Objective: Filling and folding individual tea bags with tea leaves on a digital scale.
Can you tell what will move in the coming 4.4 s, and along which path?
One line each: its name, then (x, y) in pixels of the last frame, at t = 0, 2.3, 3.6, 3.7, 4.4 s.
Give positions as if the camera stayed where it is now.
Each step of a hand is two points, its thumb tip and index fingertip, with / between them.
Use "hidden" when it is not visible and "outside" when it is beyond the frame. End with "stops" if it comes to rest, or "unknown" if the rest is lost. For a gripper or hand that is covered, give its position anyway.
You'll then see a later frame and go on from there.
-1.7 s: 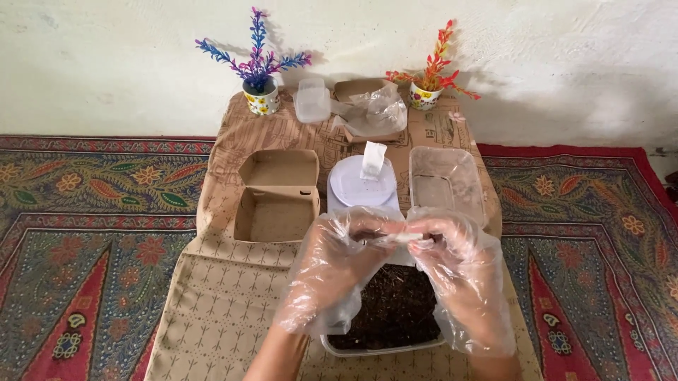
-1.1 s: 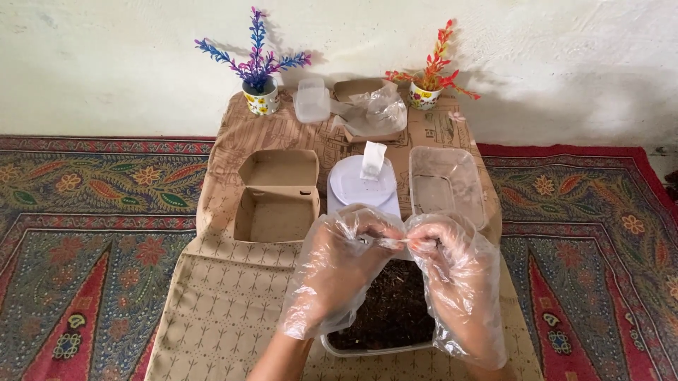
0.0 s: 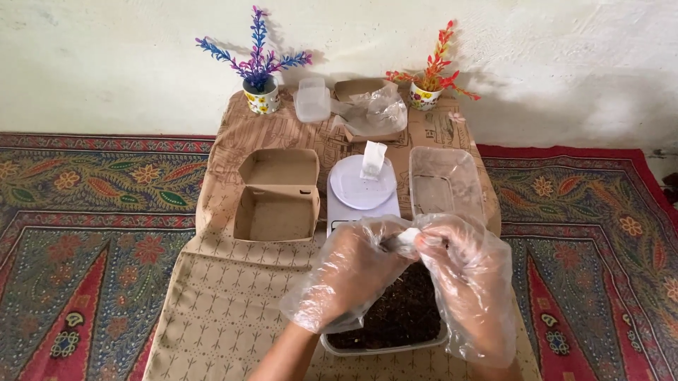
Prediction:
filled folded tea bag: (404, 240) (258, 199) stops
left hand: (412, 241)/(417, 232) (379, 293)/(364, 298) (353, 263)/(357, 270) (344, 254)/(348, 262) (345, 253)/(342, 262)
right hand: (414, 241)/(412, 234) (262, 183)/(268, 186) (392, 277)/(383, 280) (379, 292)/(377, 271) (361, 292)/(367, 292)

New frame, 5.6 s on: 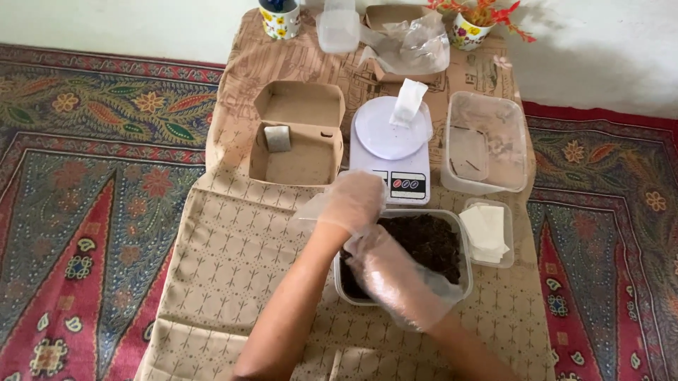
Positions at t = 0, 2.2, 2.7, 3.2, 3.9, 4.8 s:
right hand: (363, 253)/(363, 232) (388, 263)/(391, 248) (398, 253)/(384, 239) (380, 271)/(373, 268) (369, 269)/(361, 267) (362, 249)/(356, 252)

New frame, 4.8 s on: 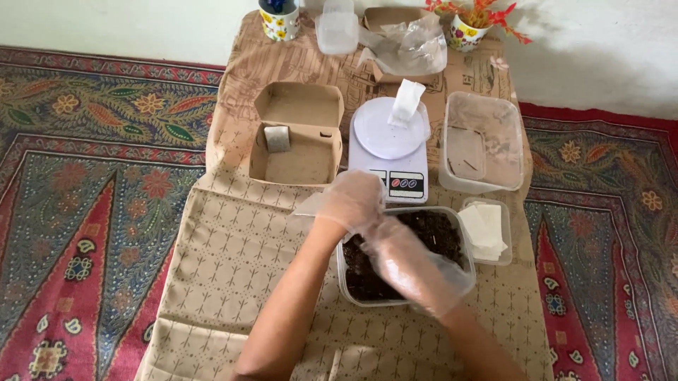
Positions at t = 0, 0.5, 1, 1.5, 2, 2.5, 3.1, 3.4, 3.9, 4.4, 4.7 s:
empty white tea bag: (482, 230) (482, 230) (482, 230) (482, 230) (482, 230) (482, 230) (482, 230) (480, 223) (458, 240) (461, 225) (463, 208)
left hand: (371, 224)/(368, 211) (369, 211)/(368, 207) (373, 208)/(369, 204) (372, 213)/(369, 209) (372, 210)/(369, 204) (376, 213)/(369, 203) (379, 209)/(371, 205) (383, 205)/(371, 207) (439, 225)/(472, 199) (429, 222)/(439, 221) (427, 211)/(434, 214)
right hand: (362, 246)/(356, 249) (355, 257)/(349, 261) (360, 264)/(354, 268) (374, 252)/(369, 255) (372, 255)/(360, 250) (396, 255)/(386, 252) (467, 234)/(483, 235) (488, 226)/(491, 229) (460, 238)/(449, 227) (445, 230)/(445, 216) (512, 187)/(498, 174)

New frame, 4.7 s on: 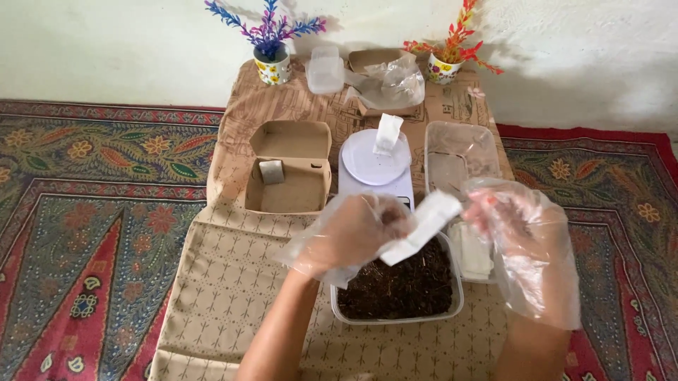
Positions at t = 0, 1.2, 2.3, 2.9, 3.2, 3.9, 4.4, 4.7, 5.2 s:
empty white tea bag: (421, 228) (429, 194) (448, 184) (437, 189) (431, 186) (428, 190) (444, 226) (454, 212) (456, 212)
left hand: (404, 233)/(412, 236) (414, 207)/(416, 216) (426, 206)/(415, 191) (421, 210)/(408, 183) (417, 200)/(408, 179) (427, 206)/(405, 183) (421, 221)/(426, 216) (413, 201)/(415, 188) (440, 223)/(443, 211)
right hand: (478, 207)/(466, 196) (408, 227)/(395, 208) (441, 217)/(444, 195) (433, 216)/(440, 203) (465, 215)/(443, 205) (422, 231)/(437, 204) (456, 223)/(453, 198) (453, 216)/(459, 206) (449, 229)/(444, 210)

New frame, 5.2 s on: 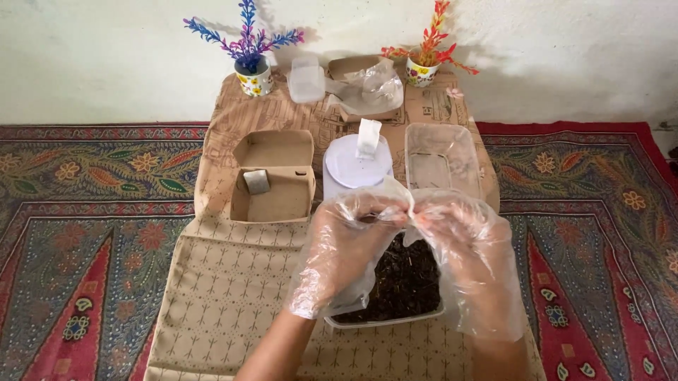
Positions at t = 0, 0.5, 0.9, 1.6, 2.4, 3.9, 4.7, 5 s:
empty white tea bag: (404, 206) (413, 216) (413, 213) (413, 210) (416, 214) (414, 211) (405, 196) (408, 194)
left hand: (409, 219)/(411, 208) (415, 231)/(415, 219) (420, 236)/(415, 222) (417, 229)/(420, 216) (419, 234)/(418, 222) (419, 230)/(415, 216) (404, 216)/(416, 215) (408, 212)/(411, 202)
right hand: (421, 225)/(415, 208) (448, 241)/(445, 222) (422, 233)/(428, 219) (420, 239)/(427, 221) (431, 232)/(428, 221) (424, 228)/(425, 222) (422, 217)/(416, 208) (425, 217)/(417, 205)

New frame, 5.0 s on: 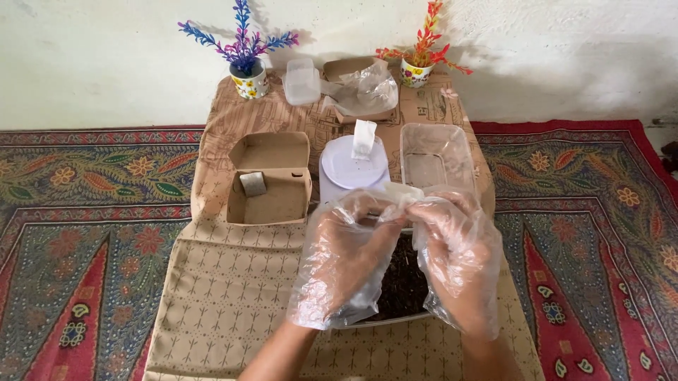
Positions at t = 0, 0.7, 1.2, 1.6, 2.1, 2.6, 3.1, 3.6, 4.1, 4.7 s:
empty white tea bag: (400, 195) (390, 228) (400, 211) (408, 214) (412, 221) (419, 213) (421, 218) (421, 214) (420, 209) (414, 217)
left hand: (401, 212)/(404, 202) (395, 222)/(396, 211) (395, 228)/(399, 220) (388, 224)/(403, 209) (391, 225)/(405, 214) (398, 222)/(403, 219) (402, 225)/(404, 223) (406, 223)/(409, 208) (400, 218)/(406, 203) (402, 221)/(399, 191)
right hand: (418, 217)/(410, 206) (405, 231)/(401, 223) (416, 224)/(421, 223) (411, 228)/(408, 216) (421, 227)/(412, 217) (414, 227)/(418, 199) (403, 234)/(408, 219) (414, 227)/(418, 211) (414, 233)/(421, 207) (415, 232)/(420, 210)

